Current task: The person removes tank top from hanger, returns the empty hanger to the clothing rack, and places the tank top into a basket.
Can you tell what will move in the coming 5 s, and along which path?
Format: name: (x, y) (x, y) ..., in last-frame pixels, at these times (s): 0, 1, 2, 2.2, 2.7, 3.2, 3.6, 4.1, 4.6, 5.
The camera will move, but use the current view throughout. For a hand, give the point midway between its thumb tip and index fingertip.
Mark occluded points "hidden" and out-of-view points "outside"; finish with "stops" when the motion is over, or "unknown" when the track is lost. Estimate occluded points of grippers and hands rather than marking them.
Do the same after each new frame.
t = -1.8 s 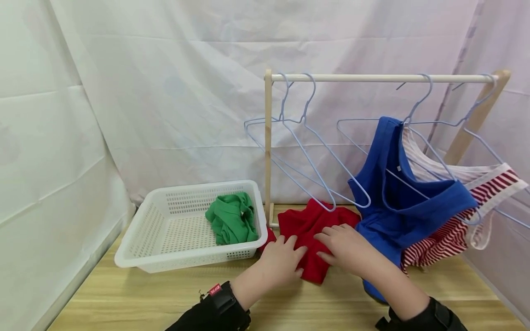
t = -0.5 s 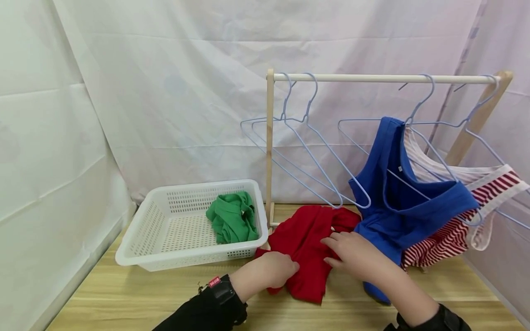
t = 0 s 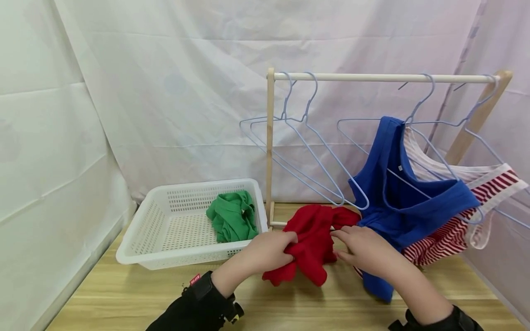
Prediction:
red tank top: (309, 239) (303, 216) (309, 219) (310, 218) (308, 225) (307, 224) (305, 222) (306, 223) (309, 235) (318, 257)
left hand: (294, 254) (277, 200) (302, 209) (308, 212) (312, 233) (312, 240) (311, 240) (307, 237) (310, 253) (315, 268)

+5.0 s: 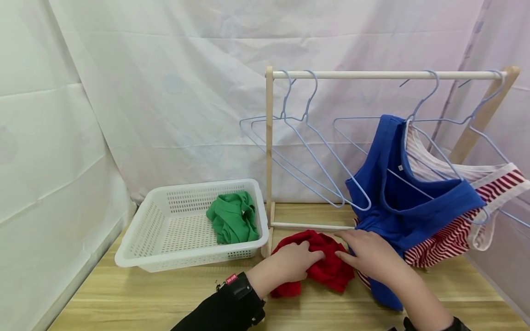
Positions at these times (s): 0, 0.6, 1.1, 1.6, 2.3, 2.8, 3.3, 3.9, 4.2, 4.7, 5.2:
red tank top: (319, 258) (314, 249) (293, 234) (240, 212) (195, 197) (199, 208) (209, 214) (209, 215) (209, 216) (193, 219) (193, 219)
left hand: (316, 270) (310, 237) (291, 218) (246, 197) (193, 187) (188, 200) (204, 213) (208, 218) (203, 212) (202, 202) (216, 192)
right hand: (336, 247) (334, 231) (324, 217) (321, 216) (318, 222) (317, 225) (316, 225) stops

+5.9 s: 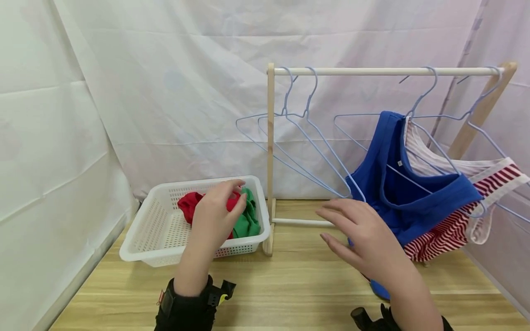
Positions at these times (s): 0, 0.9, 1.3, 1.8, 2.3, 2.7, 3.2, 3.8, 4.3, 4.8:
blue tank top: (402, 206) (402, 206) (402, 206) (398, 209) (398, 208) (394, 206) (391, 200) (389, 209) (388, 218) (381, 225)
light blue wire hanger: (413, 147) (413, 147) (413, 147) (413, 148) (414, 148) (409, 146) (409, 135) (404, 147) (400, 163) (388, 187)
left hand: (244, 190) (268, 205) (272, 209) (275, 214) (275, 216) (274, 215) (274, 215) (281, 218) (276, 215) (269, 214)
right hand: (320, 224) (406, 186) (453, 178) (470, 185) (471, 187) (468, 186) (467, 176) (471, 190) (466, 204) (452, 213)

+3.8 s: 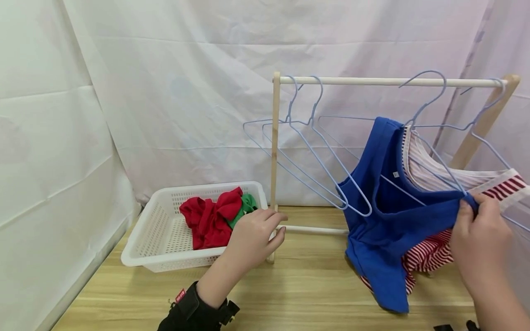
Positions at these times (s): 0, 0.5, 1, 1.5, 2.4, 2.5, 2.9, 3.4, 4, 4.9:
blue tank top: (394, 217) (393, 226) (386, 233) (383, 242) (376, 253) (375, 253) (369, 255) (358, 257) (344, 261) (331, 268)
light blue wire hanger: (407, 155) (404, 171) (392, 194) (381, 204) (350, 224) (349, 225) (342, 229) (328, 232) (308, 237) (293, 243)
left hand: (285, 224) (280, 221) (273, 220) (271, 220) (269, 215) (269, 215) (268, 219) (261, 226) (246, 238) (226, 248)
right hand: (475, 199) (471, 213) (457, 222) (449, 232) (424, 240) (422, 241) (413, 243) (398, 245) (377, 247) (359, 252)

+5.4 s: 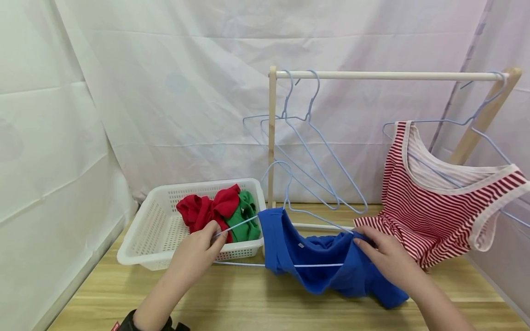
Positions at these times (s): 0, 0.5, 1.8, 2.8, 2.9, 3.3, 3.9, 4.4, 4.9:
blue tank top: (327, 260) (328, 261) (318, 259) (315, 253) (315, 253) (314, 254) (315, 253) (314, 250) (313, 247)
light blue wire hanger: (287, 233) (299, 237) (304, 238) (305, 232) (304, 233) (300, 237) (314, 231) (324, 227) (335, 222)
left hand: (221, 240) (233, 240) unknown
right hand: (354, 237) (341, 233) (310, 228) (312, 222) (312, 222) (307, 226) (319, 220) (330, 214) (340, 210)

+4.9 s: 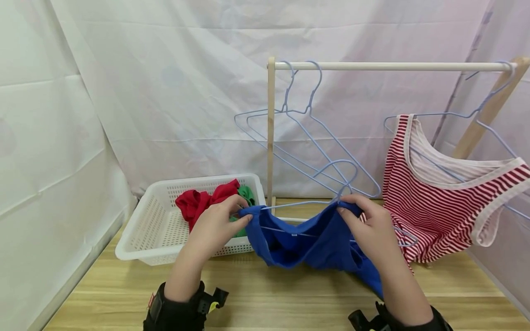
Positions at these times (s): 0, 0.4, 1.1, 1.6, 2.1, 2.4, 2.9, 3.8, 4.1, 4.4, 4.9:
light blue wire hanger: (335, 218) (343, 215) (344, 213) (333, 221) (318, 227) (313, 229) (303, 234) (290, 229) (283, 225) (278, 221) (270, 216)
left hand: (249, 215) (241, 211) (232, 212) (237, 212) (253, 216) (263, 218) (276, 220) (270, 219) (264, 214) (258, 210) (250, 206)
right hand: (340, 205) (347, 203) (352, 203) (338, 210) (324, 213) (319, 215) (309, 219) (310, 216) (315, 213) (321, 210) (331, 206)

